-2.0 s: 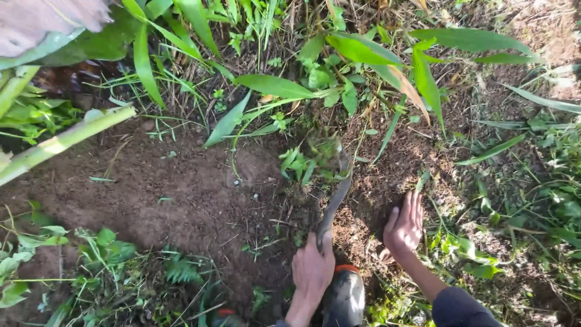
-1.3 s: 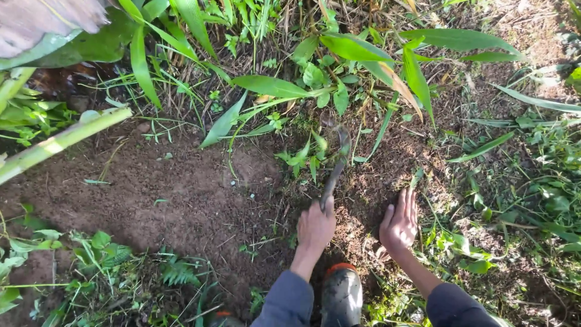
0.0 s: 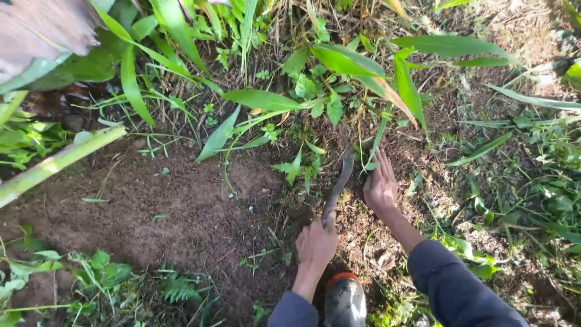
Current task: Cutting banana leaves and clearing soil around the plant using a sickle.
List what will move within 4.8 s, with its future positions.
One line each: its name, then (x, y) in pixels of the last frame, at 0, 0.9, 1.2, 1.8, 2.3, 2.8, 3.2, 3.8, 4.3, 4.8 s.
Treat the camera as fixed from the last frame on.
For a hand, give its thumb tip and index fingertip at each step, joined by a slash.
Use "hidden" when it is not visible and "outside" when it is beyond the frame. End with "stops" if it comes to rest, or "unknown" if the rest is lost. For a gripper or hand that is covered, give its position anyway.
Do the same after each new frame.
sickle: (335, 194) (306, 174) (306, 168) (299, 202) (295, 221) (305, 234) (219, 183) (211, 195) (263, 220) (252, 198)
large clump of weeds and soil: (302, 167) (296, 162) (290, 160) (283, 172) (276, 191) (272, 193) (278, 197) (274, 222) (281, 221) (285, 217)
left hand: (331, 216)/(327, 228) (308, 191)/(308, 205) (310, 184)/(313, 201) (300, 224)/(308, 246) (297, 240)/(308, 259) (297, 276)/(303, 290) (220, 201)/(212, 197) (211, 217)/(200, 209) (253, 254)/(242, 253) (255, 218)/(251, 230)
right hand: (371, 170)/(370, 153) (374, 171)/(369, 151) (374, 170)/(370, 152) (372, 169)/(370, 152) (371, 170)/(371, 150) (312, 158)/(318, 130) (287, 205)/(290, 192) (303, 179)/(308, 156) (305, 219)/(305, 199) (304, 219)/(305, 200)

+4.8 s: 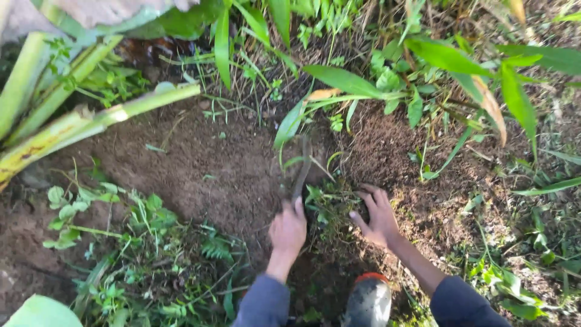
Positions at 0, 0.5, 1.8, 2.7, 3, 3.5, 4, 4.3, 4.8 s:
sickle: (300, 180) (306, 204) (311, 186) (315, 195) (319, 189) (319, 210) (316, 211) (344, 169) (340, 170)
large clump of weeds and soil: (330, 205) (332, 204) (338, 196) (339, 194) (340, 188) (341, 199) (339, 192) (353, 177) (350, 176)
left hand: (301, 199)/(292, 210) (309, 230)/(296, 232) (317, 209)/(308, 217) (324, 215)/(318, 223) (324, 206)/(318, 213) (321, 229)/(312, 229) (321, 230)/(309, 230) (338, 187)/(324, 190) (336, 189)/(323, 190)

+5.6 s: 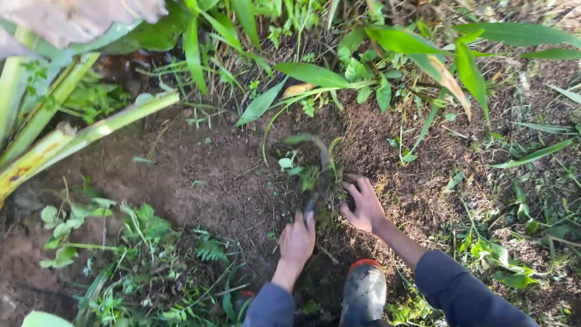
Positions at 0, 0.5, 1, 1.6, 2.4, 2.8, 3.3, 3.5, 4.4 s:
sickle: (317, 193) (326, 181) (329, 180) (333, 165) (308, 210) (231, 183) (282, 218) (241, 200) (211, 154)
large clump of weeds and soil: (318, 182) (323, 176) (324, 177) (332, 178) (303, 179) (303, 179) (303, 211) (296, 202) (299, 207)
left hand: (312, 215)/(303, 218) (321, 203)/(308, 201) (323, 203)/(310, 205) (327, 183)/(312, 185) (292, 238)/(279, 236) (234, 207)/(214, 199) (271, 242)/(263, 235) (241, 220)/(227, 210) (203, 169)/(196, 148)
right hand: (342, 203)/(339, 186) (342, 203)/(341, 187) (343, 203)/(342, 188) (346, 205)/(345, 190) (357, 186)/(361, 169) (311, 195)/(323, 170) (329, 248)/(324, 203) (324, 240)/(322, 174) (340, 240)/(297, 209)

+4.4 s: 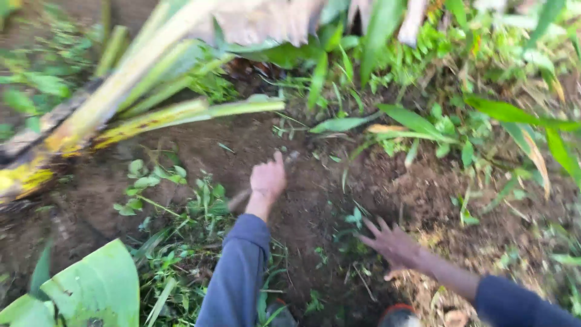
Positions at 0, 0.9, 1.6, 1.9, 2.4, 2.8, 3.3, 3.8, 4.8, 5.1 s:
sickle: (287, 161) (279, 266) (301, 262) (312, 261) (338, 253) (330, 231) (325, 200) (325, 198) (334, 236) (320, 222)
large clump of weeds and soil: (350, 233) (248, 204) (125, 305) stops
left hand: (276, 172)/(276, 152) (284, 280)/(272, 275) (267, 273)/(264, 270) (295, 275)/(291, 267) (325, 282)/(323, 270) (325, 261)/(313, 239) (318, 230)/(309, 214) (316, 225)/(311, 216) (320, 264)/(320, 252) (314, 252)/(307, 242)
right hand: (387, 275)/(352, 233) (243, 230)/(235, 210) (157, 325)/(128, 306) (279, 272)/(276, 268) (367, 240)/(361, 226) (419, 271)/(397, 234) (395, 223)/(402, 203) (382, 237)/(404, 207) (359, 272)/(375, 212) (355, 261)/(356, 226)

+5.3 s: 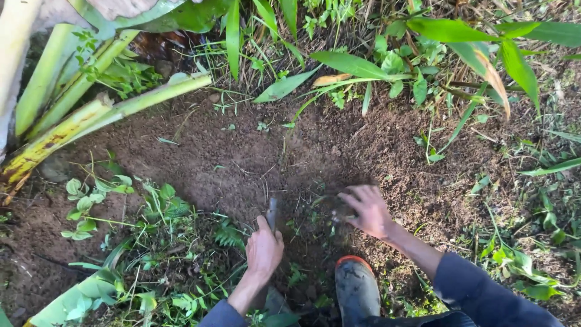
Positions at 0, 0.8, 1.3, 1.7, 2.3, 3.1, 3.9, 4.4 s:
sickle: (273, 202) (321, 222) (285, 203) (285, 219) (261, 216) (231, 213) (298, 209) (297, 196)
small clump of soil and weed scraps: (329, 213) (343, 192) (330, 187) (276, 159) (113, 306) stops
left hand: (276, 233)/(266, 228) (317, 252)/(307, 233) (296, 230)/(281, 218) (290, 235)/(287, 234) (242, 255)/(232, 253) (244, 236)/(228, 230) (299, 243)/(290, 238) (298, 218)/(286, 219)
right hand: (339, 218)/(338, 195) (342, 227)/(350, 175) (336, 199)/(334, 177) (252, 187)/(254, 167) (156, 317)/(134, 311) (334, 200)/(330, 194) (338, 215)/(335, 200) (344, 213)/(338, 205)

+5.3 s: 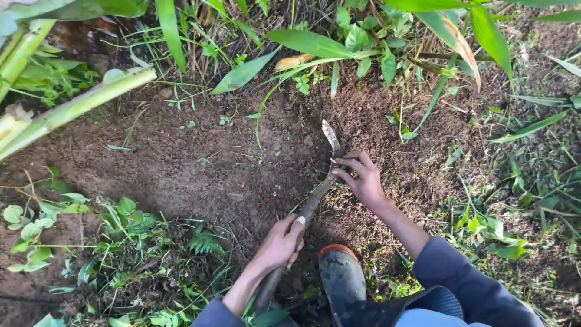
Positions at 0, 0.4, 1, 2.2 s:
sickle: (317, 196) (308, 205) (296, 199) (254, 222)
left hand: (302, 220)/(309, 223) (282, 242)/(283, 246) (292, 231)/(283, 217) (265, 260)/(261, 258)
right hand: (335, 170)/(338, 161) (352, 143)/(357, 132) (324, 208)/(351, 152) (115, 292)/(109, 278)

